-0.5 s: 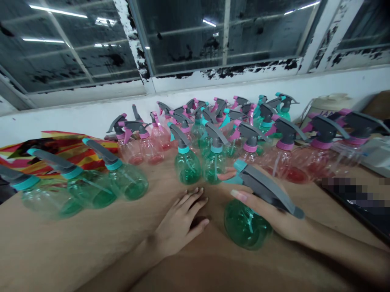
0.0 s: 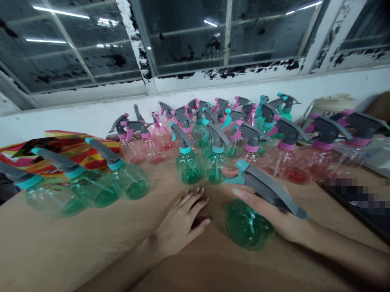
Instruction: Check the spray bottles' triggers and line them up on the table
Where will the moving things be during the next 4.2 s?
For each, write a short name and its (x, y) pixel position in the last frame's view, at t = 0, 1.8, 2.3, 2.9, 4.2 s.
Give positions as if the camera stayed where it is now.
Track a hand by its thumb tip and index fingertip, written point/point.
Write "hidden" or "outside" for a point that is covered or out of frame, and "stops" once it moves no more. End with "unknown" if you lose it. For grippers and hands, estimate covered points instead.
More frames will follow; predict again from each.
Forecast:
green spray bottle with teal trigger: hidden (231, 218) (164, 184) (160, 172) (159, 168)
green spray bottle with teal trigger: (188, 161) (188, 161) (188, 161) (188, 161) (186, 177)
left hand: (207, 221)/(209, 200) (187, 237)/(191, 215) (142, 248)/(149, 223) (142, 248)/(149, 224) (161, 237)/(164, 213)

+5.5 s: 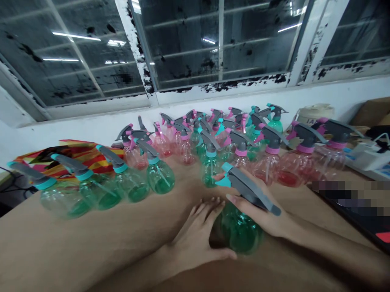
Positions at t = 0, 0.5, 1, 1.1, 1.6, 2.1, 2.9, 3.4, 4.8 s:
green spray bottle with teal trigger: (242, 217) (238, 200) (238, 197) (238, 197) (238, 198) (236, 195) (237, 198) (237, 199) hidden
left hand: (236, 262)/(226, 205) (221, 240)/(218, 209) (221, 237)/(218, 209) unknown
right hand: (229, 196)/(221, 184) (231, 186)/(226, 182) (229, 187)/(236, 190) (229, 188)/(231, 186) (231, 190)/(226, 180) (230, 190)/(222, 176) (230, 191)/(229, 187) (232, 191)/(231, 191) unknown

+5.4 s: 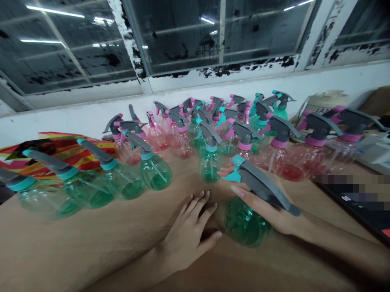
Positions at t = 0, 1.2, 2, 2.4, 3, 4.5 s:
green spray bottle with teal trigger: (249, 211) (247, 212) (249, 213) (248, 212) (231, 218) (185, 174)
left hand: (220, 235)/(217, 206) (219, 234)/(217, 204) (219, 234)/(217, 206) (225, 246)/(217, 201) (241, 257)/(224, 193) (178, 218)/(174, 193)
right hand: (234, 190)/(225, 180) (232, 194)/(221, 176) (232, 192)/(232, 196) (230, 196)/(226, 167) (206, 215)/(204, 205) (176, 177)/(192, 166)

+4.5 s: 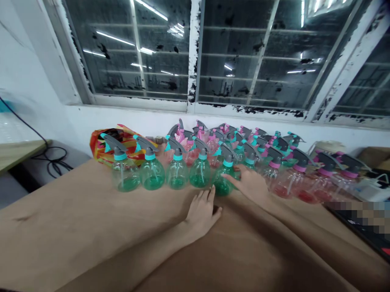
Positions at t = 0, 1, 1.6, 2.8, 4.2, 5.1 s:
green spray bottle with teal trigger: (225, 174) (221, 167) stops
green spray bottle with teal trigger: (248, 164) (248, 164) (251, 176) (303, 200) (291, 192) (293, 193)
left hand: (219, 207)/(215, 187) (218, 208)/(217, 196) (233, 207)/(234, 190) (255, 227)/(250, 203) (252, 221)/(251, 203) (252, 222)/(251, 203)
right hand: (225, 173)/(233, 169) (253, 165)/(259, 163) (248, 175)/(257, 170) (287, 184)/(279, 179) (278, 182)/(271, 173) (282, 180)/(282, 189)

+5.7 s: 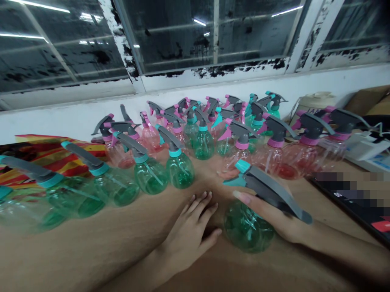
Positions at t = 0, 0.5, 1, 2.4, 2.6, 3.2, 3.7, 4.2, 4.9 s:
green spray bottle with teal trigger: (250, 215) (250, 215) (252, 216) (251, 216) (252, 217) (250, 212) (250, 216) (239, 205) (229, 195)
left hand: (219, 232)/(217, 206) (219, 231)/(218, 206) (219, 232)/(218, 205) (219, 231)/(218, 206) (218, 231)/(218, 206) (218, 231)/(217, 205) (218, 231)/(217, 206) (218, 230)/(217, 205) (208, 226)/(209, 213)
right hand: (236, 196)/(226, 178) (233, 197)/(228, 186) (235, 195)/(238, 197) (234, 194)/(239, 199) (234, 193)/(236, 196) (237, 189)/(232, 180) (234, 193)/(238, 197) unknown

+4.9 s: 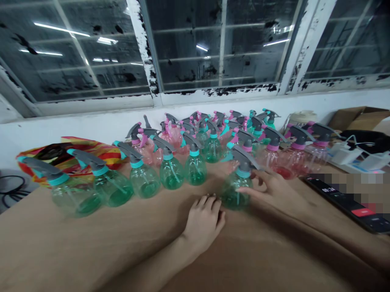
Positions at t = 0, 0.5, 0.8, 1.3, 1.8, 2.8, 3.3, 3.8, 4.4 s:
green spray bottle with teal trigger: (239, 184) (219, 165) (218, 162) stops
pink spray bottle with pink trigger: (246, 155) (246, 155) (246, 155) (246, 155) (250, 165) (261, 217) hidden hidden (268, 177)
left hand: (222, 213)/(222, 203) (222, 214)/(225, 203) (222, 214)/(225, 201) (219, 211)/(223, 193) (223, 211)/(224, 190) (261, 260)/(242, 203) (232, 228)/(225, 190) (231, 228)/(225, 191) (231, 219)/(227, 192)
right hand: (241, 189)/(245, 179) (217, 163)/(227, 161) (217, 161)/(226, 154) (248, 154)/(254, 151) (247, 160)/(254, 159) (250, 199)/(241, 185) unknown

